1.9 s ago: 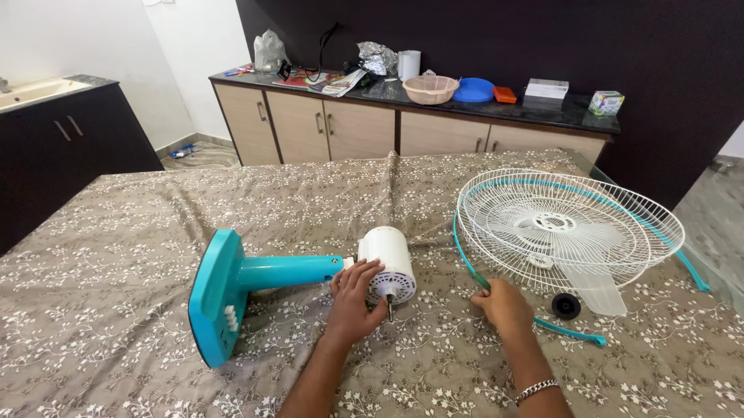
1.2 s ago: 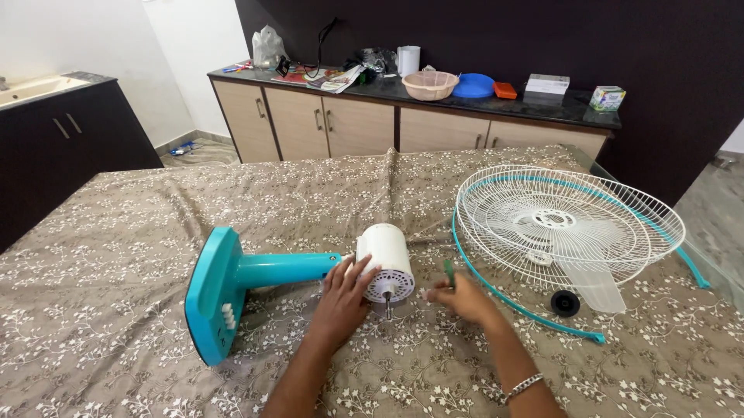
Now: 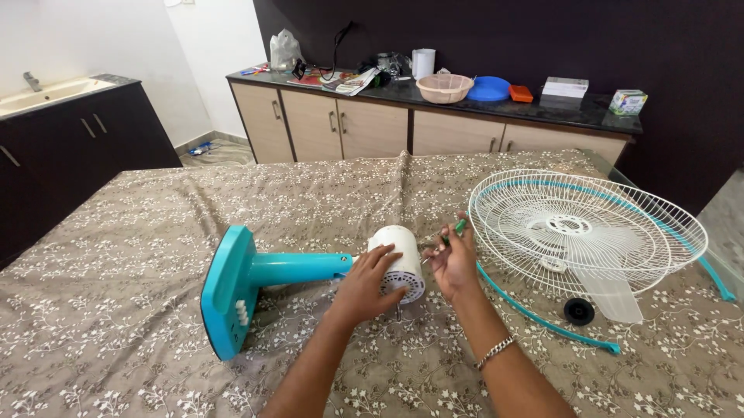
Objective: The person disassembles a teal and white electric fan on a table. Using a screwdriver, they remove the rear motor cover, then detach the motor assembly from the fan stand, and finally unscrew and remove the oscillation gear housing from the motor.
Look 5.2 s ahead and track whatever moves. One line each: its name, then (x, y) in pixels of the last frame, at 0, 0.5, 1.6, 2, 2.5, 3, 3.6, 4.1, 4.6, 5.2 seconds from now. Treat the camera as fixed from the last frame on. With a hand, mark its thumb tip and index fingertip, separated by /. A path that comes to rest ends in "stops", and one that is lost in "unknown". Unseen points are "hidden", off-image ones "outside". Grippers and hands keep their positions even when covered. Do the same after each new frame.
green-handled screwdriver: (450, 236) (432, 235) (422, 236) (418, 263) (455, 267) (434, 294) (428, 284) (425, 264) (428, 278) (423, 286)
round white perforated motor cover: (402, 288) (402, 286) (401, 291) (396, 293) (398, 295) (398, 294) (393, 283) (391, 264) (389, 271) (388, 280)
white cylindrical motor housing: (395, 250) (393, 250) (394, 250) (395, 250) (396, 255) (396, 255) (392, 247) (389, 235) (388, 237) (386, 242)
left hand: (405, 290)/(398, 253) (407, 312)/(401, 252) (403, 290)/(395, 247) (399, 305)/(390, 245) (393, 306)/(396, 279) (389, 292)/(374, 281) (371, 286)/(364, 269) (352, 272)/(367, 268) (356, 276)/(351, 266) (358, 279)/(347, 267)
right hand: (454, 226)/(455, 212) (429, 226)/(430, 221) (415, 237)/(419, 223) (412, 261)/(411, 253) (481, 246)/(469, 251) (413, 310)/(422, 301) (409, 280)/(412, 279) (408, 258)/(409, 265) (405, 280)/(413, 273) (409, 294)/(413, 280)

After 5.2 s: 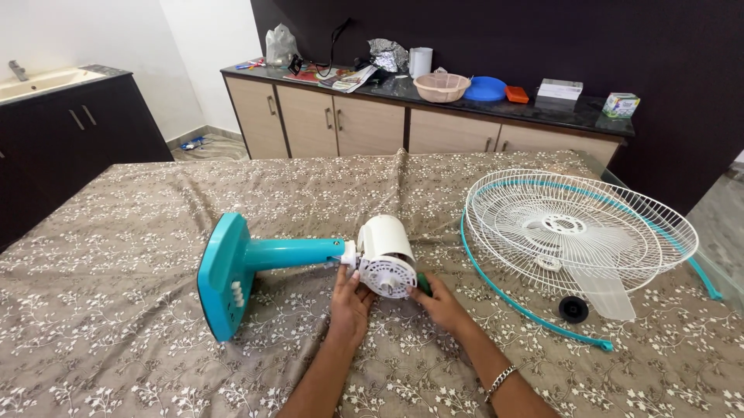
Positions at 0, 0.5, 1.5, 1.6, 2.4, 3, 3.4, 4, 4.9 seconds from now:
green-handled screwdriver: (422, 282) (417, 286) (491, 260) (487, 259) (470, 273) (449, 284) (436, 285) (489, 285) (519, 238)
round white perforated motor cover: (387, 276) (386, 283) (466, 248) (463, 248) (439, 283) (426, 323) (426, 323) (439, 326) (480, 212)
left hand: (358, 275)/(346, 263) (367, 278)/(346, 262) (387, 320)/(369, 306) (389, 320)/(377, 313) (362, 299)/(363, 306) (376, 284)/(369, 279) (412, 292)/(401, 280) (436, 327)/(436, 312) (385, 266)/(364, 253)
right hand: (408, 290)/(412, 276) (399, 295)/(407, 275) (474, 257)/(476, 254) (471, 259)/(473, 256) (462, 271)/(461, 278) (431, 283)/(438, 280) (416, 288)/(415, 295) (479, 295)/(487, 297) (503, 242)/(498, 235)

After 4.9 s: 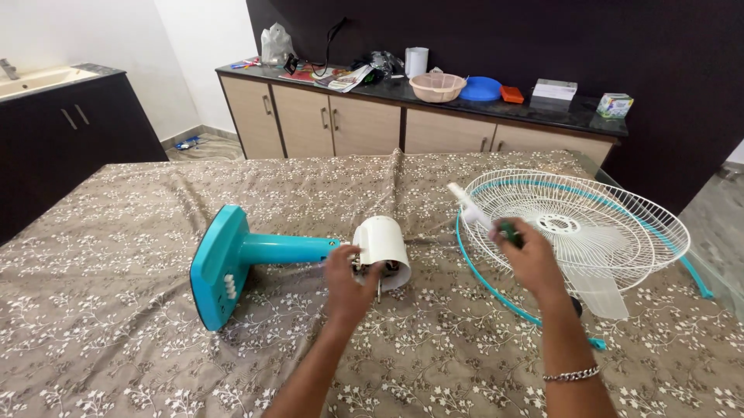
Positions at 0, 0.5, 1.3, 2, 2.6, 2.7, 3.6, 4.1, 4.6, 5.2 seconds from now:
teal fan stand: (245, 251) (245, 251) (238, 253) (256, 222) (244, 220) (243, 218) (235, 222) (225, 234) (204, 235) (243, 224)
green-handled screwdriver: (510, 236) (531, 228) (439, 272) (446, 288) stops
round white perforated motor cover: (472, 210) (518, 229) (506, 236) stops
white cylindrical motor housing: (381, 245) (381, 245) (381, 245) (372, 303) (366, 290) (365, 290) (349, 309) (359, 305) (429, 242) (429, 241)
metal fan motor: (385, 269) (385, 269) (385, 269) (350, 313) (333, 297) (330, 297) (324, 312) (321, 320) (329, 303) (332, 323)
left hand: (378, 266)/(357, 252) (317, 257)/(322, 261) (295, 244)/(307, 254) (285, 243)/(312, 249) (255, 236)/(296, 228) (252, 236)/(294, 228) (256, 244)/(291, 248) (257, 246)/(285, 250) (249, 247)/(267, 245) (289, 241)/(289, 250)
right hand: (495, 240)/(490, 233) (527, 237)/(529, 225) (436, 280)/(438, 261) (399, 272)/(399, 262) (394, 294)/(379, 274) (389, 300)/(391, 262) (382, 336)/(373, 267) (388, 335)/(384, 269) (443, 280)/(462, 220) (433, 266)/(468, 228)

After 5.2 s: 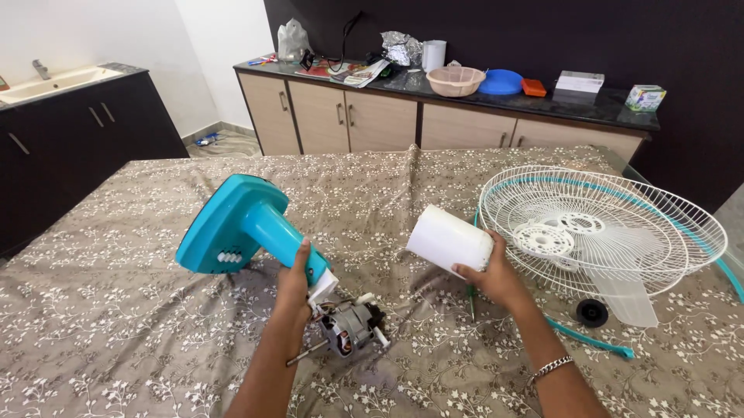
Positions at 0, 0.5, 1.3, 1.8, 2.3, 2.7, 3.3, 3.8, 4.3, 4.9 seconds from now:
teal fan stand: (260, 225) (250, 225) (248, 231) (247, 232) (242, 233) (258, 229) (278, 232) (289, 233) (273, 244) (262, 250)
white cylindrical motor housing: (450, 243) (502, 201) (590, 213) (549, 186) stops
metal fan motor: (350, 326) (361, 309) (371, 292) (371, 295) (372, 296) (392, 272) (403, 291) (398, 291) (401, 277) (402, 276)
left hand: (306, 242)/(307, 250) (301, 236)/(307, 240) (299, 230)/(297, 236) (299, 233)/(299, 238) (293, 236)/(298, 236) (313, 227)/(318, 229) (337, 236)/(324, 252) (342, 249)/(323, 254) (337, 253)/(322, 254) (320, 251)/(329, 252)
right hand: (453, 268)/(490, 229) (512, 220)/(559, 202) (576, 231)/(636, 210) (393, 318)/(403, 259) (361, 329)/(385, 270) (400, 296)/(396, 260) (413, 314)/(407, 275) (410, 318)/(401, 280) (412, 304)/(407, 268) (417, 304)/(412, 265)

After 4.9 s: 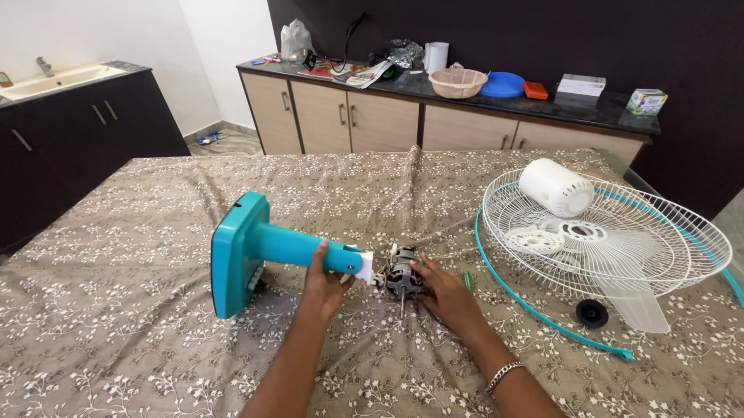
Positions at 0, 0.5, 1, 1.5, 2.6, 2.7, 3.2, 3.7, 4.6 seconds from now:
teal fan stand: (265, 245) (257, 257) (256, 267) (265, 257) (266, 264) stops
green-handled screwdriver: (468, 283) (457, 277) (448, 272) (409, 266) (372, 271) (374, 267) (367, 269) (338, 283) (364, 272)
small white wing knob: hidden (344, 251) (345, 257) (346, 256) (343, 278) (344, 279) (343, 281) (336, 274) (343, 280)
left hand: (323, 247)/(331, 248) (295, 267)/(327, 257) (307, 260)/(304, 263) (314, 263)/(319, 260) (317, 268)/(329, 260) (319, 269)/(331, 260) (320, 271)/(331, 260) (319, 272)/(321, 259) (321, 270)/(335, 259)
right hand: (417, 302)/(413, 263) (447, 281)/(459, 261) (447, 271)/(451, 263) (398, 271)/(401, 263) (372, 276)/(375, 269) (377, 270)/(378, 265) (357, 280)/(359, 271) (342, 297)/(336, 278) (359, 280)/(365, 268)

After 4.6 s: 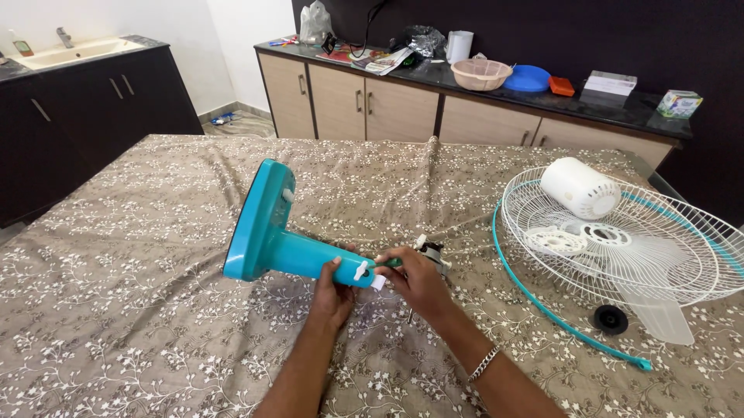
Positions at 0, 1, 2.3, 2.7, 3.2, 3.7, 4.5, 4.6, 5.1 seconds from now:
teal fan stand: (282, 250) (282, 250) (283, 249) (280, 254) (280, 258) (281, 255) (292, 242) (292, 239) (320, 242)
metal fan motor: (430, 259) (430, 259) (430, 259) (430, 259) (430, 259) (430, 259) (430, 259) (430, 259) (477, 266)
small white wing knob: (362, 271) (362, 273) (366, 272) (365, 269) (368, 275) (365, 273) (373, 259) (376, 255) (400, 261)
left hand: (338, 259)/(351, 249) (337, 259)/(338, 244) (338, 260)/(346, 250) (338, 259)/(351, 251) (341, 265)/(354, 254) (340, 263)/(353, 253) (346, 249)/(361, 242) (350, 243)/(362, 236) (373, 252)/(381, 246)
right hand: (377, 272)/(385, 259) (364, 278)/(360, 259) (370, 281)/(363, 271) (371, 275)/(380, 280) (371, 269)/(379, 288) (361, 284)/(359, 262) (378, 268)/(375, 261) (382, 263)/(381, 251) (402, 256)/(399, 241)

